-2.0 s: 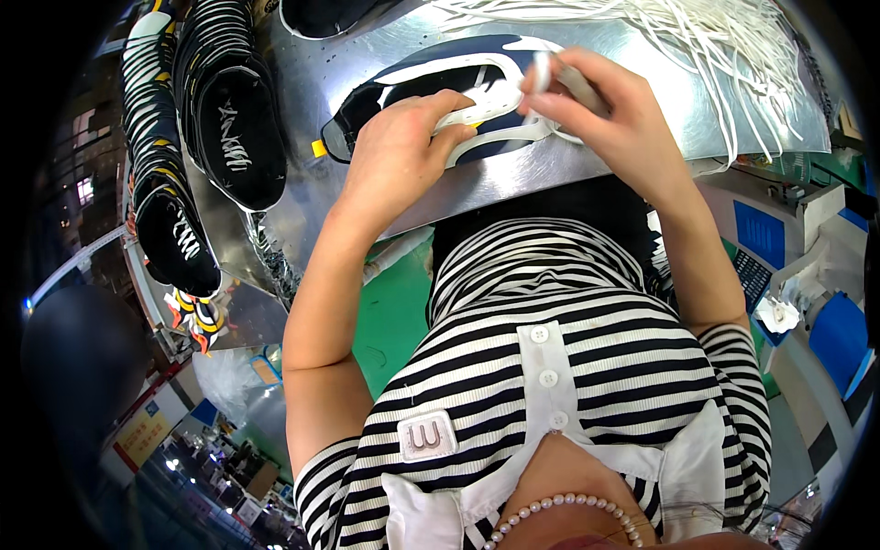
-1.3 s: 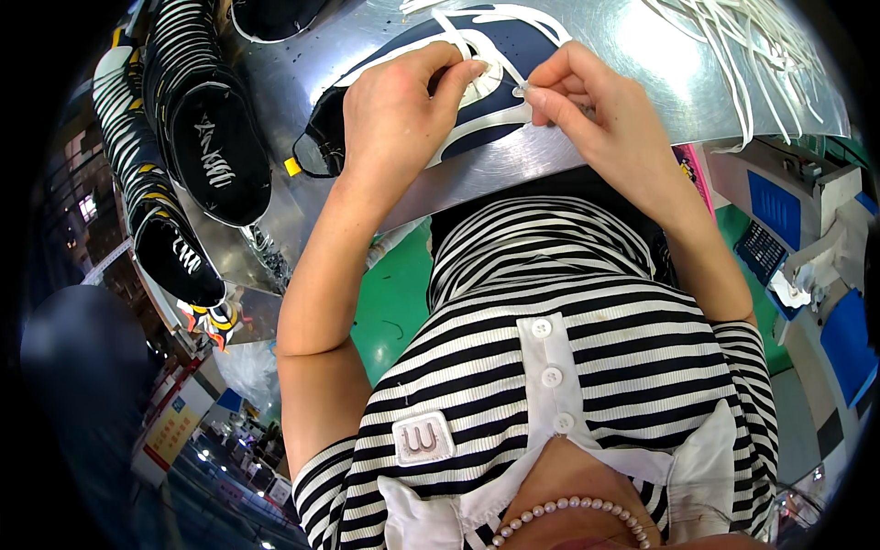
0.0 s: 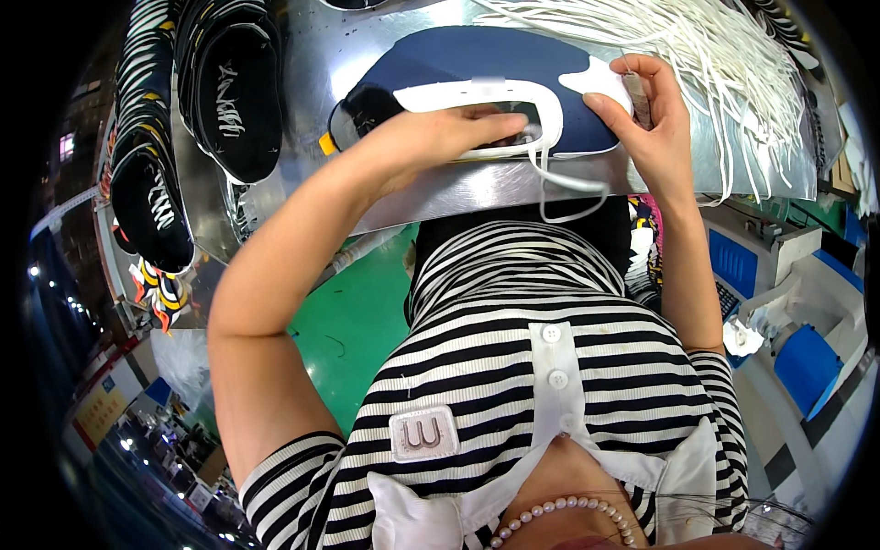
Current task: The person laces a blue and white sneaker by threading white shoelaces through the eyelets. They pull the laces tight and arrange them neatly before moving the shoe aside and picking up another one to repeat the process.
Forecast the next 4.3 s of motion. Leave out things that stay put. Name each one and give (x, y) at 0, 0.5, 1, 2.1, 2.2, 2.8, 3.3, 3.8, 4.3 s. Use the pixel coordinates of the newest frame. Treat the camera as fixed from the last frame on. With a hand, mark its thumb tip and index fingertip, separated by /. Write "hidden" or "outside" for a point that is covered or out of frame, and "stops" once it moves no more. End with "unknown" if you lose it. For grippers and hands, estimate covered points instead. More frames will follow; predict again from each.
navy and white sneaker upper: (481, 94) (495, 101) (518, 108) (543, 102) (562, 97) (514, 108) (516, 108) (522, 105) (526, 107)
white shoelace: (547, 176) (544, 160) (516, 135) (616, 153) (587, 116) (568, 137) (568, 147) stops
lacing hook with tape-wrapped handle: hidden (628, 103) (648, 102) (659, 98) (696, 99) (597, 96) (596, 122) (596, 113) (612, 131)
left hand: (532, 126)/(520, 134) (516, 116)/(506, 107) (307, 107)/(298, 100) (515, 112)/(517, 87) (541, 91)/(542, 69) (551, 81)/(530, 112) (545, 103)/(536, 95) (549, 109)/(543, 107) (550, 108)/(540, 105)
right hand: (587, 99)/(613, 69) (584, 97)/(602, 87) (610, 97)/(619, 83) (629, 91)/(651, 77) (649, 92)/(655, 78) (570, 98)/(582, 76) (571, 122)/(587, 93) (561, 118)/(580, 90) (595, 126)/(597, 121)

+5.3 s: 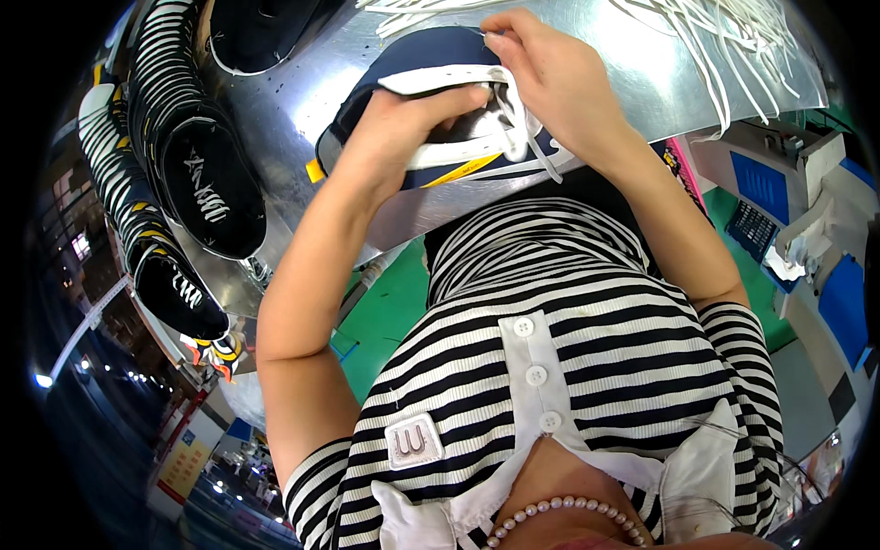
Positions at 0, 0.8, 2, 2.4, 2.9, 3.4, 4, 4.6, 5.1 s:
navy and white sneaker upper: (451, 107) (458, 106) (455, 128) (443, 141) (454, 141) (446, 142) (447, 122) (452, 94) (440, 50)
white shoelace: (516, 121) (496, 96) (509, 117) (492, 145) (503, 138) (501, 148) (501, 117) (497, 86) (509, 62)
lacing hook with tape-wrapped handle: (492, 36) (529, 142) (554, 40) (475, 97) (550, 54) (544, 113) (541, 83) (548, 134) (583, 95)
left hand: (481, 98)/(479, 91) (478, 137)/(452, 119) (484, 166)/(474, 162) (462, 125)/(411, 86) (473, 117)/(424, 86) (460, 126)/(420, 101) (444, 110)/(408, 74) (474, 144)/(446, 106) (477, 120)/(460, 101)
right hand: (498, 39)/(499, 30) (530, 148)/(530, 129) (502, 95)/(482, 68) (459, 115)/(439, 89) (517, 60)/(514, 44) (514, 116)/(511, 102) (519, 95)/(521, 70) (530, 142)/(544, 132) (532, 103)/(536, 100)

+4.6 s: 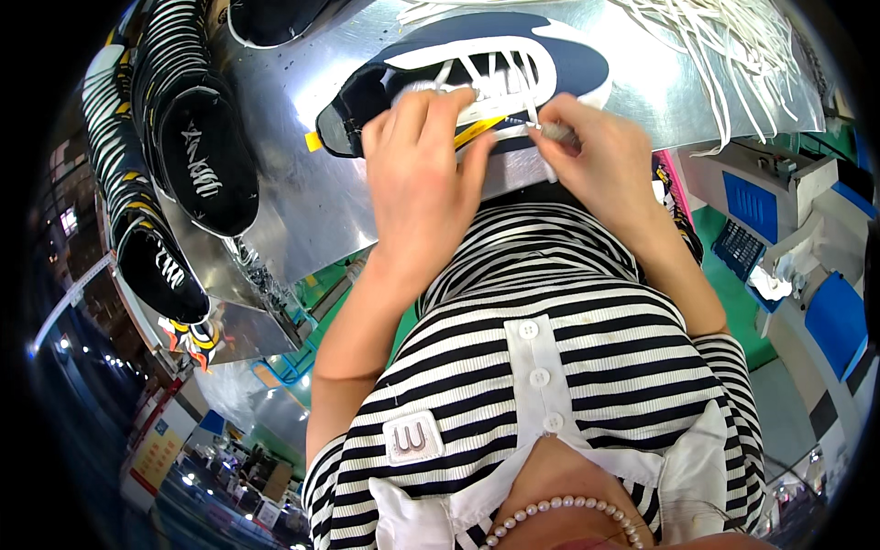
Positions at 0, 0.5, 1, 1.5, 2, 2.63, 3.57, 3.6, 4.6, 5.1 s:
navy and white sneaker upper: (467, 85) (466, 38) (453, 67) (439, 71) (445, 67) (442, 95) (440, 89) (441, 92) (443, 105) (436, 117)
white shoelace: (512, 82) (528, 59) (503, 52) (496, 55) (501, 56) (487, 68) (487, 106) (484, 106) (493, 102) (485, 116)
lacing hook with tape-wrapped handle: (555, 133) (593, 97) (570, 62) (543, 54) (561, 91) hidden (487, 23) (490, 21) outside (491, 62)
left hand: (484, 136)/(461, 96) (494, 110)/(481, 88) (469, 91)/(460, 58) (492, 86)/(466, 61) (493, 82)/(463, 69) (486, 117)/(475, 100) (465, 133)/(466, 124) (464, 135)/(466, 126) (473, 144)/(451, 100) (463, 100)/(421, 80)
right hand: (537, 140)/(551, 131) (545, 100)/(547, 100) (522, 82)/(528, 62) (506, 59)/(511, 46) (541, 91)/(545, 84) (512, 94)/(511, 85) (459, 24)/(447, 5) outside (531, 21)/(527, 8) (467, 74)/(472, 51)

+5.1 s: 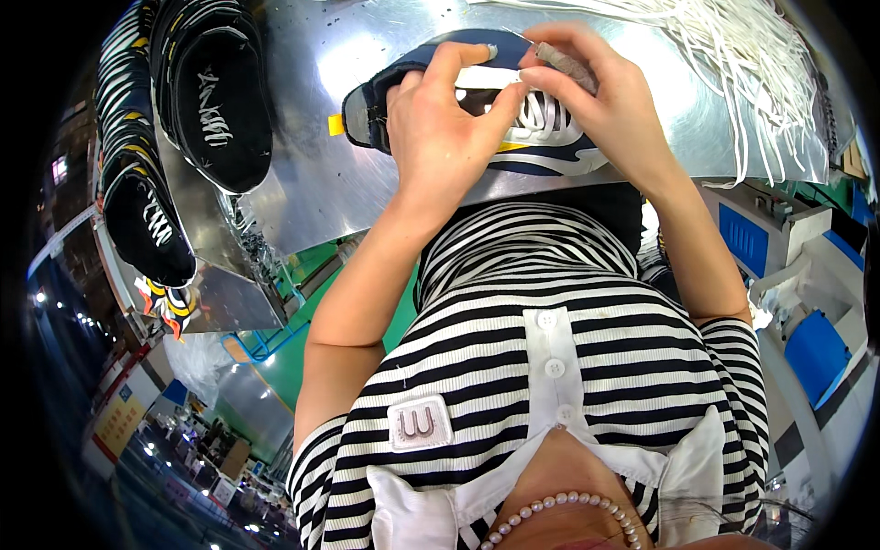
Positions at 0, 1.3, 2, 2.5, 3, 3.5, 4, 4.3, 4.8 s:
navy and white sneaker upper: (488, 103) (496, 90) (502, 80) (495, 91) (504, 115) (497, 107) (506, 102) stops
white shoelace: (540, 113) (538, 96) (527, 81) (522, 84) (533, 102) (525, 99) (543, 93) stops
lacing hook with tape-wrapped handle: (561, 63) (602, 93) (607, 125) (610, 148) (589, 86) (583, 89) (567, 147) (569, 149) hidden
left hand: (521, 93)/(480, 64) (515, 95)/(493, 45) (512, 41)/(482, 21) (492, 124)/(468, 76) (525, 142)/(502, 111) (514, 143)/(496, 113) (519, 136)/(503, 113) (518, 135)/(503, 114) (518, 148)/(513, 123)
right hand: (535, 68)/(543, 48) (575, 91)/(565, 70) (521, 199)/(503, 189) (556, 153)/(554, 134) (543, 92)/(545, 90) (540, 88)/(542, 84) (555, 148)/(568, 147) (560, 150)/(571, 153) (550, 142)/(556, 140)

